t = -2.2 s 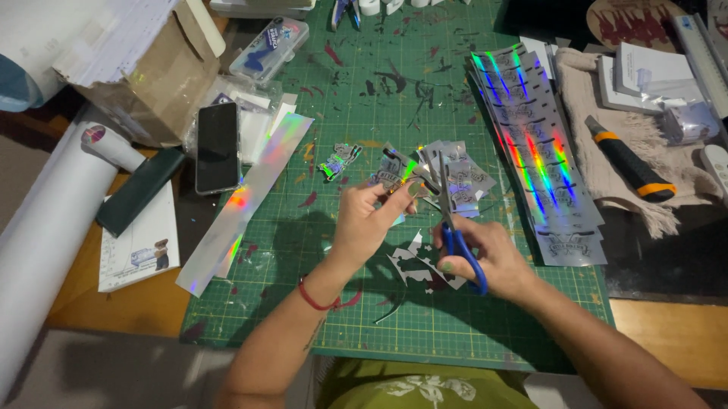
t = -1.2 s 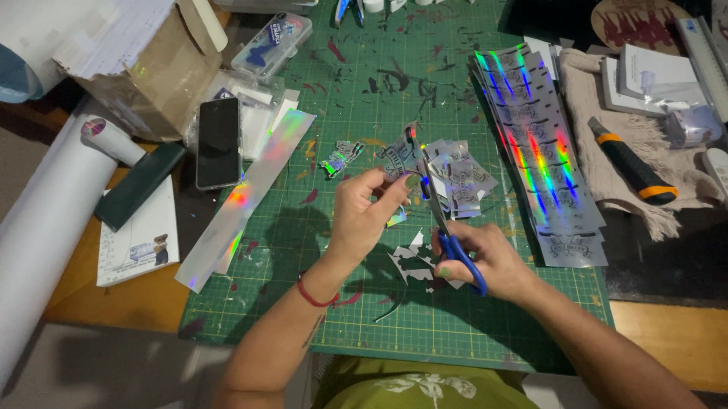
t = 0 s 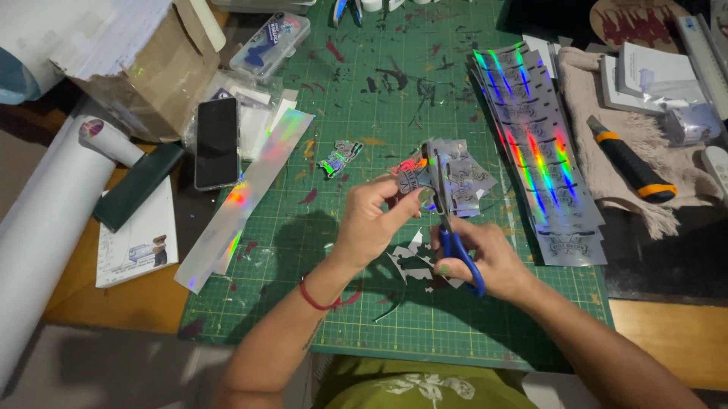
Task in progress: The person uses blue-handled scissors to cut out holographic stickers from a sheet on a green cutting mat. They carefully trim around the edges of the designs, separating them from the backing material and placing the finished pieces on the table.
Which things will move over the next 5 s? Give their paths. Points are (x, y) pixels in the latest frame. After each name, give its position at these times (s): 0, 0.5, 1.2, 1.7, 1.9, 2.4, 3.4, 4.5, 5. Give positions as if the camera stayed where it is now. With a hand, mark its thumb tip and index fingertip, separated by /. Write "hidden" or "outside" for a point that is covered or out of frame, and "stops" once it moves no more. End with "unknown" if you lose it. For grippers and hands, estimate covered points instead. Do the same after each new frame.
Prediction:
holographic sticker piece: (414, 173) (417, 175) (419, 176) (412, 179) (412, 182) (414, 183) (423, 189) (424, 189) (421, 198)
left hand: (425, 194)/(414, 216) (425, 199)/(414, 221) (426, 201)/(419, 223) (414, 207)/(402, 224) (414, 207)/(402, 223) (413, 193)/(408, 207) (432, 196)/(424, 217) (425, 203)/(416, 221) (424, 191)/(413, 216)
right hand: (432, 269)/(434, 253) (437, 268)/(439, 254) (441, 266)/(442, 256) (444, 274)/(445, 263) (445, 275)/(447, 267) (446, 271)/(445, 261) (444, 276)/(436, 258) (437, 272)/(437, 254) (432, 278)/(430, 255)

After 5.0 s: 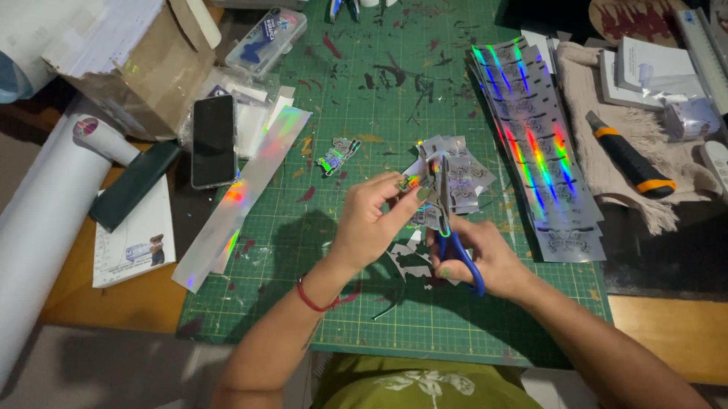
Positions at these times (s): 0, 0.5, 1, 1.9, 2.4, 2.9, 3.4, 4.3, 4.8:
holographic sticker piece: (420, 195) (418, 196) (416, 197) (431, 206) (438, 208) (435, 208) (420, 210) (428, 218) (426, 221)
left hand: (422, 189)/(411, 214) (418, 189)/(409, 215) (413, 190)/(398, 215) (431, 200)/(423, 222) (435, 201)/(436, 218) (442, 198)/(433, 223) (418, 204)/(418, 216) (429, 196)/(426, 212) (429, 195)/(423, 213)

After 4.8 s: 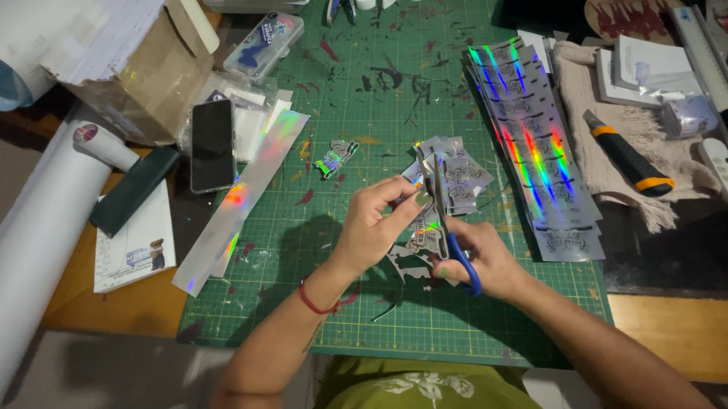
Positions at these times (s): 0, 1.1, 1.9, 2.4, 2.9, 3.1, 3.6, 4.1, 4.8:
blue-handled scissors: (448, 228) (449, 226) (447, 223) (450, 224) (450, 222) (449, 223) (460, 212) (460, 208) (442, 224)
holographic sticker piece: (424, 220) (423, 222) (417, 225) (420, 228) (408, 222) (403, 219) (426, 198) (417, 180) (389, 189)
left hand: (426, 194)/(421, 213) (427, 198)/(427, 213) (428, 199)/(429, 203) (433, 204)/(435, 210) (423, 199)/(421, 197) (415, 199)/(415, 201) (421, 227)/(442, 183) (440, 210)/(440, 192) (420, 193)/(416, 213)
right hand: (432, 273)/(430, 252) (430, 267)/(430, 248) (429, 262)/(432, 248) (431, 266)/(433, 247) (434, 265)/(436, 246) (437, 260)/(437, 248) (443, 242)/(441, 239) (441, 240)/(441, 235) (426, 261)/(427, 247)

